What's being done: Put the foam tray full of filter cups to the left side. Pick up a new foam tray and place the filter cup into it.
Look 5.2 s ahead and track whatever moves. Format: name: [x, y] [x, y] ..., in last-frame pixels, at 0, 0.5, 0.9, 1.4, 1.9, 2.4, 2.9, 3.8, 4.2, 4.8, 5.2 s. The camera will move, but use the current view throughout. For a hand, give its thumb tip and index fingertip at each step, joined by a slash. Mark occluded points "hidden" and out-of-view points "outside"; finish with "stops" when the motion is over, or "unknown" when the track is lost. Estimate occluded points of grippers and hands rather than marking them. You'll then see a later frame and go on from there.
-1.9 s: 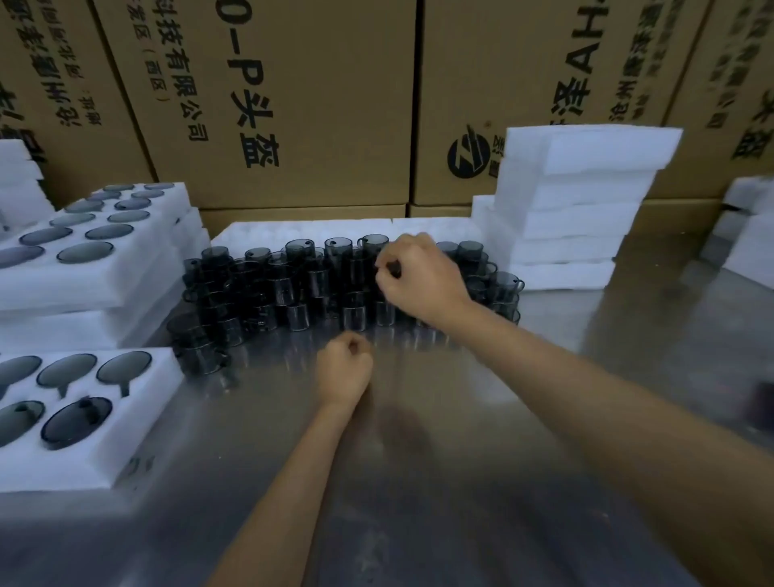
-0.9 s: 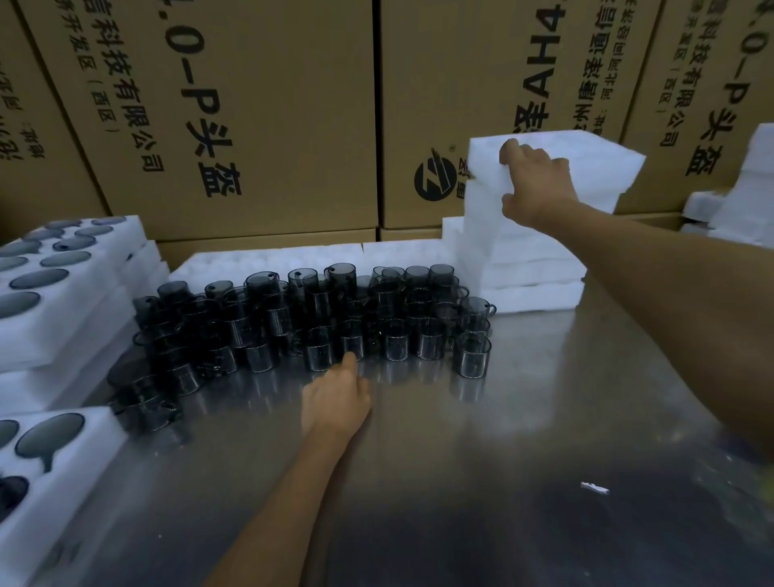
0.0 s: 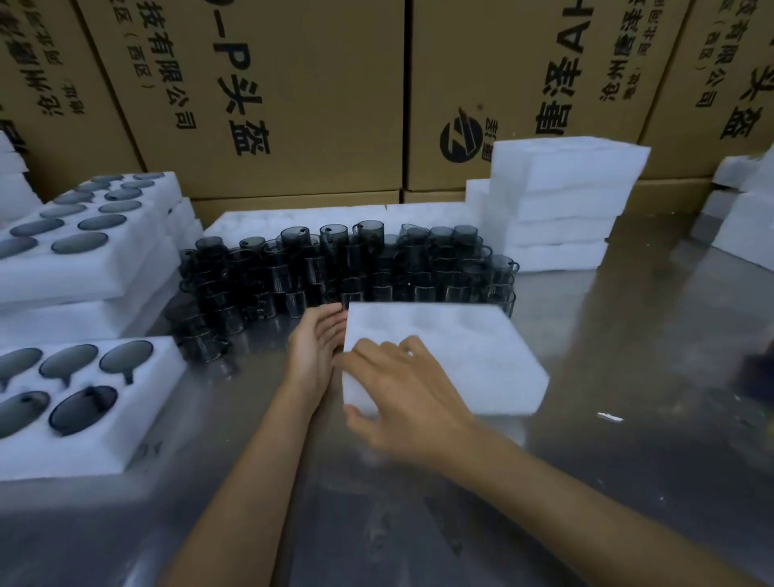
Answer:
white foam tray: [441, 357] [440, 370] [443, 371] [430, 374] [440, 372] [440, 372] [440, 372] [432, 358] [432, 356] [421, 359] [419, 364]
smoky glass filter cup: [497, 301] [484, 288] [496, 303] [426, 286] [374, 344] [371, 353] [376, 365] [373, 360] [365, 356] [366, 364] [366, 364]
left hand: [328, 310]/[345, 310] [360, 332]/[357, 312] [359, 329]/[360, 312] [355, 335]/[359, 315] [357, 313]/[367, 323] [366, 313]/[376, 323] [372, 338]/[368, 323] [364, 341]/[346, 308] [352, 353]/[364, 320] [329, 311]/[342, 294] [357, 301]/[354, 302]
right hand: [349, 401]/[343, 368] [466, 288]/[473, 282] [481, 307]/[490, 313] [412, 298]/[425, 267] [353, 361]/[393, 330] [364, 370]/[370, 341] [366, 387]/[386, 358] [369, 347]/[384, 355] [377, 359]/[377, 377] [493, 298]/[480, 306] [505, 316]/[486, 315]

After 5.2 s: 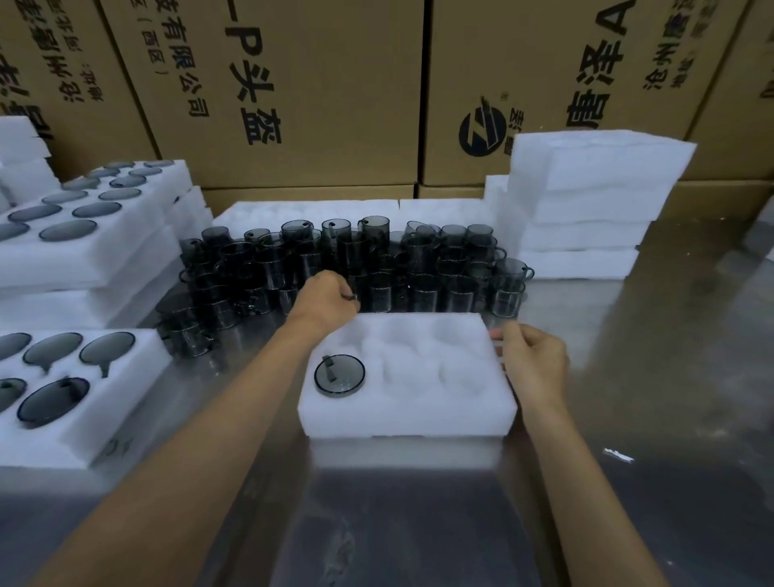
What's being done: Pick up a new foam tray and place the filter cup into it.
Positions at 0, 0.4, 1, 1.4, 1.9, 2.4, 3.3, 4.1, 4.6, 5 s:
smoky glass filter cup: [351, 292] [342, 279] [392, 373] [393, 370] [391, 378] stops
smoky glass filter cup: [381, 290] [381, 290] [381, 290] [381, 290] [381, 290] [381, 290] [395, 282] [457, 371] [454, 377] [454, 378]
left hand: [350, 302]/[348, 304] [344, 271]/[341, 274] [389, 377]/[393, 345] [387, 386]/[381, 323] [390, 389]/[385, 343] [359, 306]/[372, 290] [415, 274]/[392, 254] [471, 399]/[457, 338] [458, 384]/[451, 332] [432, 301]/[440, 293]
right hand: [506, 330]/[485, 327] [487, 334]/[480, 341] [401, 348]/[390, 334] [399, 358]/[392, 329] [390, 382]/[382, 346] [468, 310]/[458, 310] [503, 317]/[488, 314] [470, 349]/[461, 342] [461, 365]/[454, 349] [495, 344]/[487, 327]

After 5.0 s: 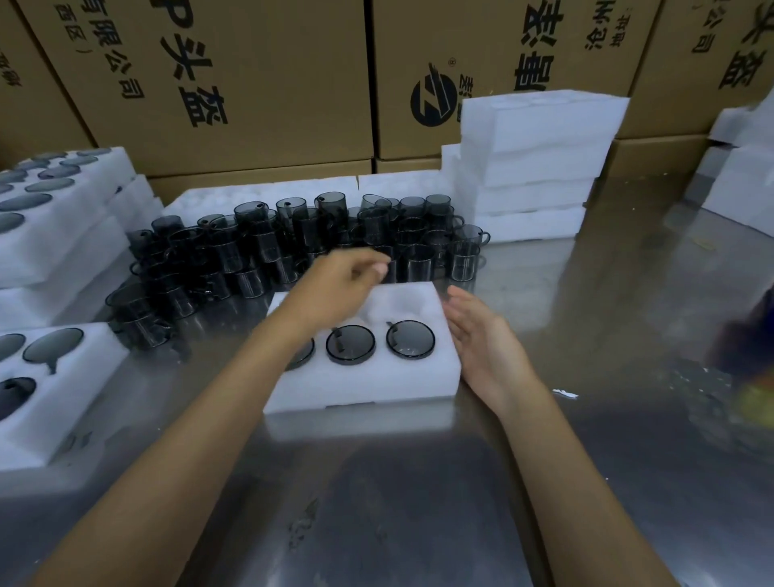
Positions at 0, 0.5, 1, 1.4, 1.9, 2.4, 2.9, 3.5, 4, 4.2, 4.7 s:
smoky glass filter cup: [385, 266] [378, 268] [341, 236] [347, 280] [332, 282] [392, 277] [403, 291] [404, 300] stops
smoky glass filter cup: [417, 264] [417, 264] [417, 264] [417, 264] [417, 264] [417, 264] [417, 264] [417, 264] [419, 264] [415, 265] [410, 212]
left hand: [384, 267]/[393, 259] [379, 278]/[373, 273] [366, 246]/[359, 241] [361, 258]/[341, 269] [325, 240]/[333, 264] [396, 282]/[385, 253] [408, 287]/[387, 257] [399, 302]/[389, 278] [409, 262]/[418, 245] [415, 271]/[412, 267] [416, 208]/[393, 212]
right hand: [449, 304]/[442, 290] [473, 293]/[450, 287] [466, 294]/[446, 290] [474, 292]/[460, 283] [327, 290]/[330, 255] [407, 281]/[398, 260] [415, 279]/[411, 274] [408, 296]/[398, 275] [462, 278]/[453, 274] [463, 275]/[451, 273] [413, 246]/[431, 214]

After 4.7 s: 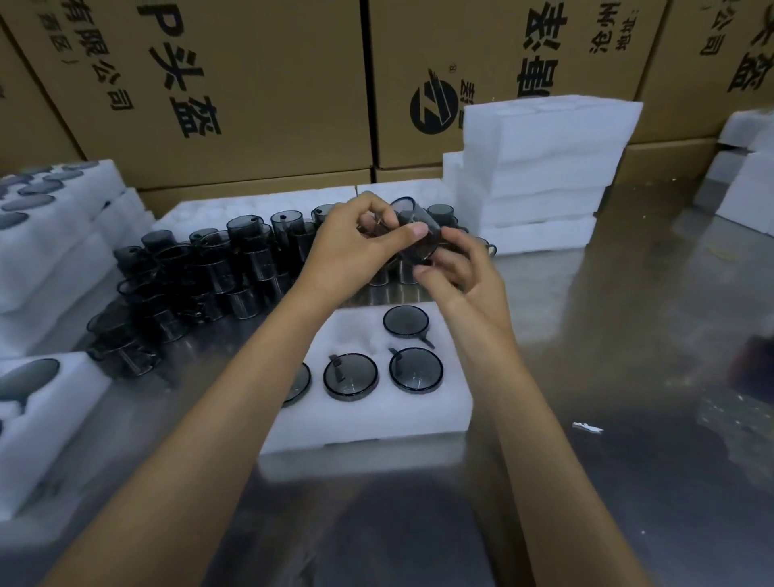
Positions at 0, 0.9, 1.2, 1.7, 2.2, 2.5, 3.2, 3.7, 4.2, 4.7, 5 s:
smoky glass filter cup: [415, 230] [350, 317] [351, 315] [350, 316] [352, 326] stops
smoky glass filter cup: hidden [186, 311] [186, 311] [186, 311] [186, 311] [186, 311] [204, 282] [236, 266] [266, 268] [291, 304] [292, 316]
left hand: [421, 226]/[396, 229] [348, 305]/[349, 311] [341, 306]/[344, 309] [342, 318]/[347, 281] [350, 332]/[348, 294] [351, 331]/[347, 289] [219, 280]/[207, 268] [244, 280]/[229, 272] [292, 278]/[274, 284] [283, 301]/[271, 260] [292, 318]/[292, 284]
right hand: [418, 267]/[437, 232] [344, 328]/[368, 336] [385, 301]/[369, 272] [363, 323]/[364, 289] [364, 338]/[365, 306] [369, 334]/[366, 309] [397, 314]/[388, 306] [390, 309]/[379, 296] [288, 325]/[291, 253] [277, 337]/[280, 292] [270, 334]/[281, 305]

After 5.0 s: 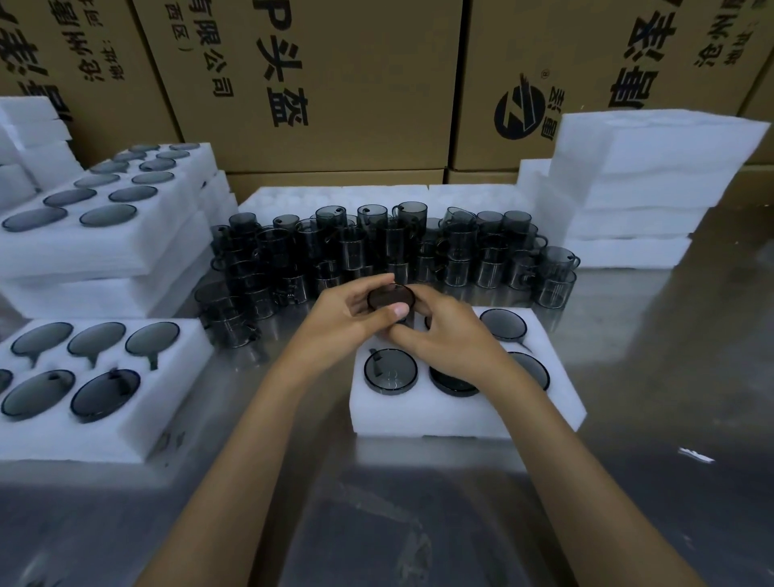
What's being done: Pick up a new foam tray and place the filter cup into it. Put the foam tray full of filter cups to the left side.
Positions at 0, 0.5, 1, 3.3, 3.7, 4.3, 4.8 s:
white foam tray: [462, 375] [462, 375] [459, 373] outside outside [102, 344] [102, 344]
smoky glass filter cup: [392, 307] [392, 320] [7, 301] stops
left hand: [403, 310]/[396, 277] [412, 333]/[398, 294] [407, 330]/[368, 295] unknown
right hand: [383, 323]/[384, 296] [441, 322]/[403, 305] [518, 301]/[519, 311] [108, 315]/[153, 321] [129, 309]/[193, 338] [418, 269]/[413, 244] [611, 166]/[636, 110]

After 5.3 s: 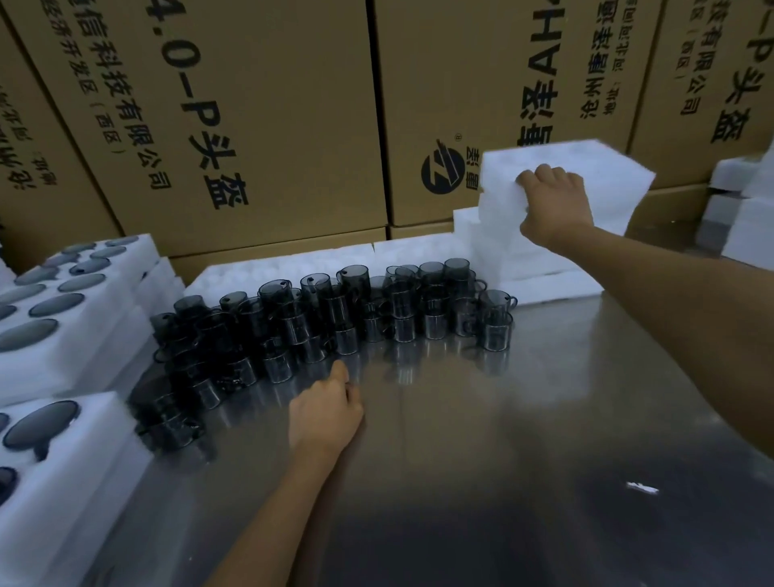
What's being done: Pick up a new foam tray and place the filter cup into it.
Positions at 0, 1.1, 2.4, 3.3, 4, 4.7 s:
white foam tray: [566, 184] [401, 436] [409, 455] stops
smoky glass filter cup: [404, 326] [389, 333] [347, 385] [347, 403] stops
smoky glass filter cup: [173, 431] [173, 431] [173, 431] [173, 431] [172, 418] [287, 375]
left hand: [346, 379]/[343, 382] [323, 390]/[325, 371] [342, 412]/[331, 358] [340, 406]/[347, 376] [219, 426]/[189, 388] [321, 377]/[294, 334]
right hand: [536, 219]/[528, 184] [356, 354]/[352, 338] [359, 404]/[347, 355] [359, 401]/[349, 380] [359, 406]/[349, 380] [386, 359]/[372, 345]

